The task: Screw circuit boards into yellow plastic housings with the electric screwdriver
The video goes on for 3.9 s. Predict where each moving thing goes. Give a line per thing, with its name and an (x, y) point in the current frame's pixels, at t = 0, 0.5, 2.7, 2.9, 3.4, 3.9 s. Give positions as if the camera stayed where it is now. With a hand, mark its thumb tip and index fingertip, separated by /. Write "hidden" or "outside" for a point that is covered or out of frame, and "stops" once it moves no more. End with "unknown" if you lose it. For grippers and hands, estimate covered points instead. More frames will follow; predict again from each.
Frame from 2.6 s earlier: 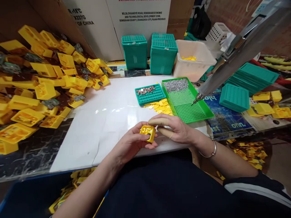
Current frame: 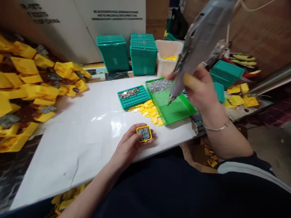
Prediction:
grey electric screwdriver: (200, 41) (211, 57) (208, 52) stops
yellow plastic housing: (144, 134) (150, 133) (132, 137) (130, 136) stops
small circuit board: (144, 134) (150, 133) (130, 139) hidden hidden hidden
left hand: (144, 132)/(147, 126) (150, 130)/(152, 125) (137, 129)/(134, 124) (129, 127)/(136, 131) (130, 136)/(131, 128) (136, 138)/(130, 126)
right hand: (174, 79)/(171, 71) (185, 70)/(187, 71) (167, 107)/(166, 92) (138, 96)/(134, 97) (131, 93)/(130, 95) (129, 128)/(129, 128)

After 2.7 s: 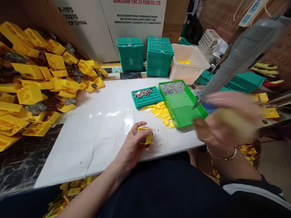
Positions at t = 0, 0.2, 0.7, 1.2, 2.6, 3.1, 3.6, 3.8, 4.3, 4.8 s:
yellow plastic housing: (145, 136) (144, 134) (143, 134) (143, 133) (141, 130) (143, 132) (142, 136) (137, 134) (137, 135) (144, 136)
left hand: (151, 129)/(147, 124) (143, 126)/(149, 131) (144, 134)/(144, 127) (149, 137)/(143, 125) (146, 133)/(141, 122) (150, 136)/(146, 126) (143, 131)/(144, 128) (137, 130)/(138, 127) (138, 130)/(138, 128) (145, 132)/(147, 129)
right hand: (189, 110)/(185, 95) (152, 97)/(147, 97) (145, 93)/(143, 96) (143, 127)/(142, 127) (147, 128)/(144, 131) (144, 130)/(148, 125) (152, 119)/(151, 119) (155, 113)/(153, 113) (147, 110)/(141, 111) (152, 133)/(154, 131)

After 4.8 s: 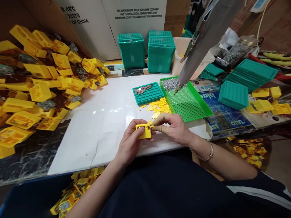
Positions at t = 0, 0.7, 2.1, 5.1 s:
yellow plastic housing: (144, 131) (148, 135) (156, 133) (108, 169)
small yellow battery cover: (150, 124) (152, 132) (157, 129) hidden
left hand: (144, 127)/(146, 124) (150, 130)/(153, 128) (160, 129)/(161, 128) (119, 166)/(123, 161)
right hand: (151, 128)/(154, 126) (159, 137)/(156, 136) (192, 108)/(232, 74) unknown

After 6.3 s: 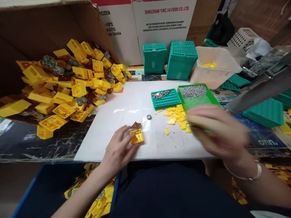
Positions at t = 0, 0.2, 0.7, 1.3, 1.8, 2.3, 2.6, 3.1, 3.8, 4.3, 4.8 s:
yellow plastic housing: (137, 137) (137, 140) (142, 134) (147, 139) (164, 138) (164, 135) (161, 134) (163, 134) (161, 135) (161, 139) (163, 133)
small circuit board: (136, 125) (136, 128) (149, 130) (155, 131) (166, 129) (167, 125) (166, 124) (167, 123) (166, 124) (171, 136) (174, 136)
small round wired buzzer: (149, 117) (146, 120) (161, 134) (167, 141) (167, 139) (167, 138) (166, 138) (166, 137) hidden hidden hidden
left hand: (135, 143)/(137, 136) (133, 148)/(134, 139) (142, 143)/(140, 140) (147, 144)/(149, 130) (169, 147)/(165, 133) (172, 142)/(166, 130) (170, 139)/(162, 129) (171, 141)/(166, 129) (167, 138)/(164, 129) (169, 140)/(165, 133) (167, 137)/(165, 128)

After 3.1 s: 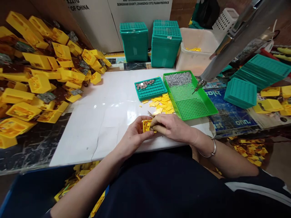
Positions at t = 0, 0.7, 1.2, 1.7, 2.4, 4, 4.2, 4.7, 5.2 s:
grey electric screwdriver: (236, 45) (236, 45) (236, 45) (236, 45) (236, 45) (236, 45) (258, 26) (250, 46) (249, 53)
yellow plastic housing: (148, 126) (145, 127) (145, 132) (147, 125) (148, 127) (154, 127) (164, 128) (165, 125) (165, 125)
small circuit board: (151, 114) (150, 115) (155, 127) (158, 126) (150, 130) (154, 127) (164, 128) (165, 125) (165, 125)
left hand: (156, 132)/(152, 120) (151, 129)/(149, 121) (153, 131)/(150, 124) (151, 129)/(150, 120) (150, 126)/(152, 119) (152, 127)/(156, 119) (163, 128)/(167, 120) (165, 124)/(168, 118) (165, 124)/(168, 118)
right hand: (153, 128)/(152, 127) (161, 125)/(153, 118) (158, 129)/(147, 126) (154, 130)/(147, 118) (153, 129)/(148, 127) unknown

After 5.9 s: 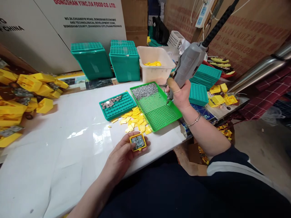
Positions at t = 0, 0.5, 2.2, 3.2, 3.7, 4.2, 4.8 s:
grey electric screwdriver: (186, 68) (186, 66) (180, 80) (185, 45) stops
yellow plastic housing: (138, 143) (138, 143) (138, 142) (120, 157) (100, 175) (107, 153) (108, 149)
right hand: (167, 79)/(171, 82) (168, 77)/(171, 79) (121, 132)/(133, 126) (112, 105)/(108, 107) (112, 105)/(114, 106) (108, 104)/(108, 106) (110, 147)/(110, 146)

